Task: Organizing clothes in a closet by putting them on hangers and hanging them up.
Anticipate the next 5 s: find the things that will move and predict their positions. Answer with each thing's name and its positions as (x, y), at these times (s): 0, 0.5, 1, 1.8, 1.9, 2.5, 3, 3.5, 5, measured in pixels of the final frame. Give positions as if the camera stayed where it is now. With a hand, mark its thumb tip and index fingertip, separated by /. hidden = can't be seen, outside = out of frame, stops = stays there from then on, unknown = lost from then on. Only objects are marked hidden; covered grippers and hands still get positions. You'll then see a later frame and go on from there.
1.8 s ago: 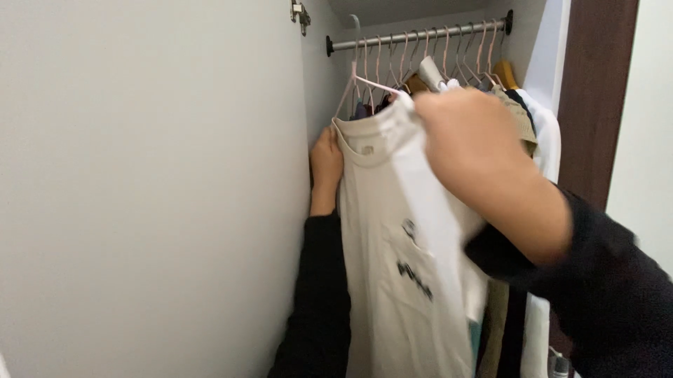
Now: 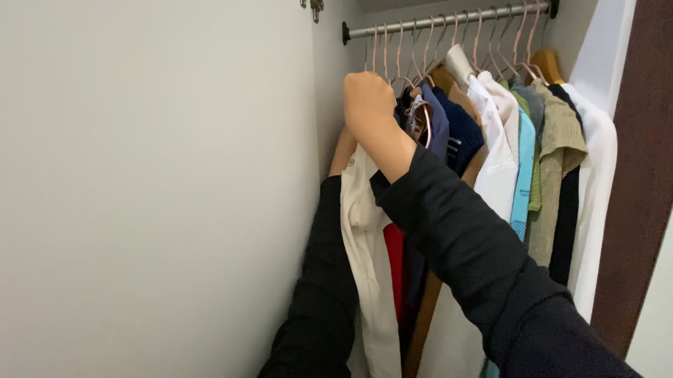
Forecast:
cream T-shirt on hanger: (366, 242) (367, 241) (365, 243) (375, 250) (378, 254) (372, 244) (362, 231) (366, 216) (358, 261)
navy dinosaur shirt with teal sleeves: (398, 169) (398, 169) (398, 169) (398, 169) (398, 169) (398, 169) (374, 230) (381, 222) (390, 277)
navy shirt with red sleeves: (394, 252) (394, 252) (394, 252) (394, 252) (394, 252) (394, 252) (416, 255) (411, 251) (444, 309)
right hand: (365, 101)/(364, 98) (362, 80)/(363, 81) (359, 97)/(360, 95) (361, 156)/(379, 130) (361, 191)/(372, 166) (371, 280)/(374, 282) (383, 155)/(388, 130) (396, 134)/(396, 129) (402, 206)/(406, 157)

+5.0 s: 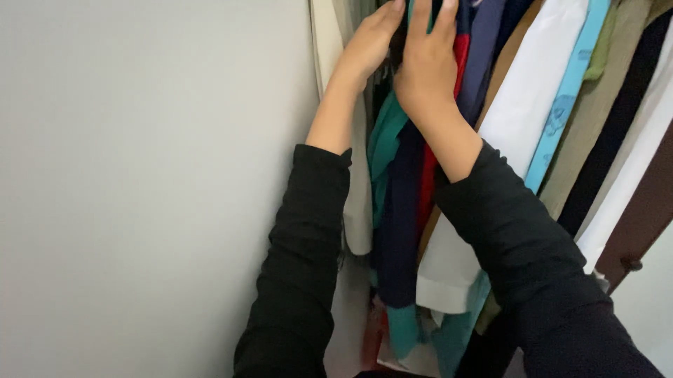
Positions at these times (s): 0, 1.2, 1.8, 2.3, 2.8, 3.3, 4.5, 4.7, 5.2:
cream T-shirt on hanger: (355, 121) (323, 149) (336, 139) (319, 131) (312, 132) (342, 123) (335, 92) (339, 92) (347, 89)
navy dinosaur shirt with teal sleeves: (389, 142) (388, 150) (395, 140) (396, 136) (384, 137) (404, 119) (414, 109) (419, 107) (422, 101)
navy shirt with red sleeves: (429, 168) (415, 139) stops
left hand: (396, 7)/outside (357, 191)/(356, 171) (369, 176)/(366, 163) (353, 180)/(348, 154) (348, 172)/(345, 164) (386, 151)/(380, 133) (364, 106)/(367, 80) (360, 129)/(372, 95) (383, 108)/(380, 85)
right hand: (414, 60)/outside (396, 204)/(393, 181) (404, 207)/(394, 186) (419, 204)/(414, 184) (392, 200)/(395, 187) (371, 148)/(365, 132) (419, 154)/(414, 124) (421, 149)/(419, 123) (426, 148)/(418, 123)

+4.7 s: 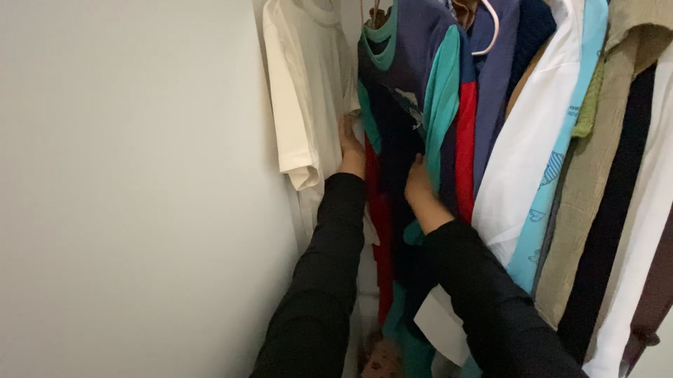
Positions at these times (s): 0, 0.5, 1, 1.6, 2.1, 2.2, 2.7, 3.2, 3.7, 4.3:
cream T-shirt on hanger: (321, 136) (328, 133) (322, 138) (251, 59) stops
navy dinosaur shirt with teal sleeves: (412, 142) (414, 136) (408, 136) (393, 152) (371, 262) (360, 302) (334, 274) (328, 215) (310, 212) (323, 211)
navy shirt with red sleeves: (465, 152) (465, 152) (465, 152) (465, 152) (465, 152) (465, 152) (465, 152) (377, 152) (377, 156) (382, 162)
left hand: (351, 172)/(359, 135) (374, 147)/(367, 124) (371, 167)/(362, 145) (355, 161)/(356, 155) (346, 98)/(357, 84) (350, 76)/(356, 58) outside/(344, 2) outside outside outside
right hand: (420, 187)/(415, 159) (427, 187)/(413, 160) (410, 188)/(401, 161) (364, 193)/(363, 177) (365, 172)/(354, 146) (368, 151)/(361, 128) (358, 55)/(359, 19) (358, 13)/(366, 8) outside outside

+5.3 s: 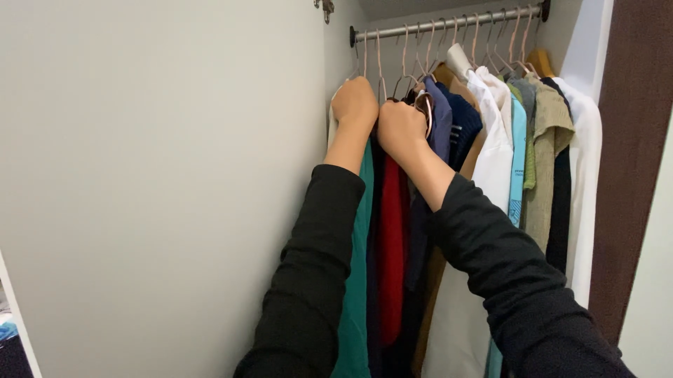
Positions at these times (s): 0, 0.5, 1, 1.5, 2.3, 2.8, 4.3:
navy shirt with red sleeves: (391, 231) (380, 208) stops
gray and brown patterned garment: (423, 110) (423, 110) (411, 157) (408, 164) (401, 165) (403, 156) (385, 196)
slate blue jacket: (419, 226) (418, 201) (428, 193) (427, 193) (420, 194) (421, 190) (417, 212)
left hand: (363, 93)/(363, 96) (395, 71)/(392, 68) (426, 74)/(401, 59) (413, 91)/(414, 94) (397, 94)/(396, 94) (401, 73)/(399, 77) (396, 240)/(375, 225)
right hand: (389, 119)/(392, 117) (431, 84)/(434, 84) (450, 94)/(450, 93) (449, 93)/(451, 93) (435, 95)/(437, 95) (436, 90)/(437, 90) (411, 244)/(431, 216)

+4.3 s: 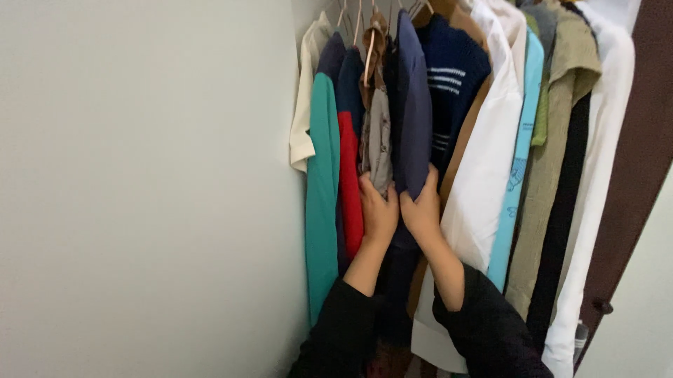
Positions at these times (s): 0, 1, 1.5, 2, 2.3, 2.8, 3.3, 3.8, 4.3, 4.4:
gray and brown patterned garment: (376, 142) (385, 160) (387, 163) (378, 154) (401, 55) stops
slate blue jacket: (413, 158) (438, 173) (416, 185) (407, 183) (478, 211) stops
navy sweater with white stripes: (450, 105) (450, 105) (450, 105) (450, 105) (450, 105) (468, 159) (469, 128) (465, 109) (452, 110) (448, 123)
tan brown jacket: (460, 152) (460, 152) (460, 152) (460, 152) (460, 152) (460, 152) (460, 152) (486, 173) (471, 172) (471, 172)
white collared shirt: (478, 189) (478, 189) (478, 189) (478, 189) (478, 189) (499, 222) (507, 199) (507, 192) (497, 191) (497, 192)
left hand: (391, 186)/(369, 170) (389, 210)/(364, 182) (402, 218)/(374, 193) (390, 218)/(367, 182) (416, 181)/(410, 145) (520, 17)/outside (516, 4)/outside (484, 8)/(484, 4) (470, 11)/(459, 7) (469, 13)/(459, 14)
right hand: (407, 190)/(429, 160) (435, 214)/(460, 188) (419, 226)/(406, 216) (407, 252)/(404, 237) (436, 202)/(433, 189) (521, 80)/(528, 40) (523, 55)/(524, 48) (513, 16)/(501, 13) (502, 23)/(513, 14) (504, 22)/(511, 19)

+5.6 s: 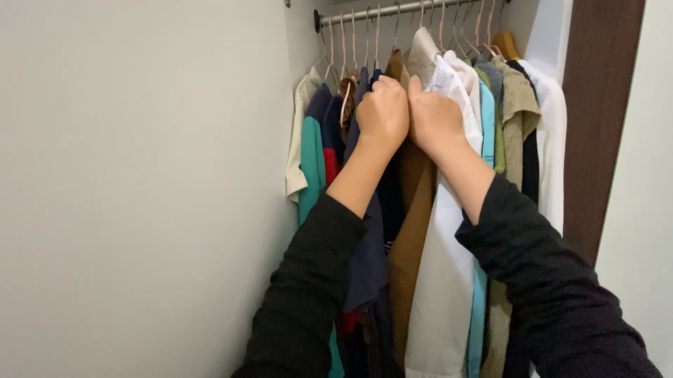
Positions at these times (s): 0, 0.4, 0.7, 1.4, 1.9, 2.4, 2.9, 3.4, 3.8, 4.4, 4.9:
navy sweater with white stripes: (390, 189) (389, 193) (388, 196) (380, 116) stops
tan brown jacket: (412, 215) (407, 224) (406, 227) (382, 251) stops
white collared shirt: (445, 231) (443, 235) (443, 239) (435, 234) (433, 239) (416, 241) (415, 233) (412, 229) (414, 231) (420, 233) (420, 233)
pale pink shirt: (468, 84) (468, 84) (468, 84) (468, 84) (468, 84) (468, 84) (468, 84) (468, 84) (443, 180) (440, 139) (421, 81)
light blue printed shirt: (487, 147) (487, 147) (487, 147) (471, 218) (474, 222) (473, 225) (470, 216) (464, 211) (463, 213) (460, 214) (453, 215)
left hand: (394, 95)/(385, 89) (395, 106)/(384, 80) (390, 106)/(381, 82) (445, 100)/(452, 67) (446, 86)/(432, 97) (417, 95)/(405, 83) (411, 88)/(400, 81) (414, 85)/(405, 80) (426, 81)/(417, 81) (467, 64)/(467, 63) (482, 68)/(464, 89)
right hand: (414, 104)/(418, 88) (419, 124)/(418, 116) (409, 121)/(413, 103) (448, 106)/(450, 100) (449, 106)/(454, 88) (467, 90)/(465, 82) (459, 80)/(458, 85) (453, 74)/(451, 80) (438, 74)/(444, 79) (434, 112)/(442, 90) (493, 105)/(482, 101)

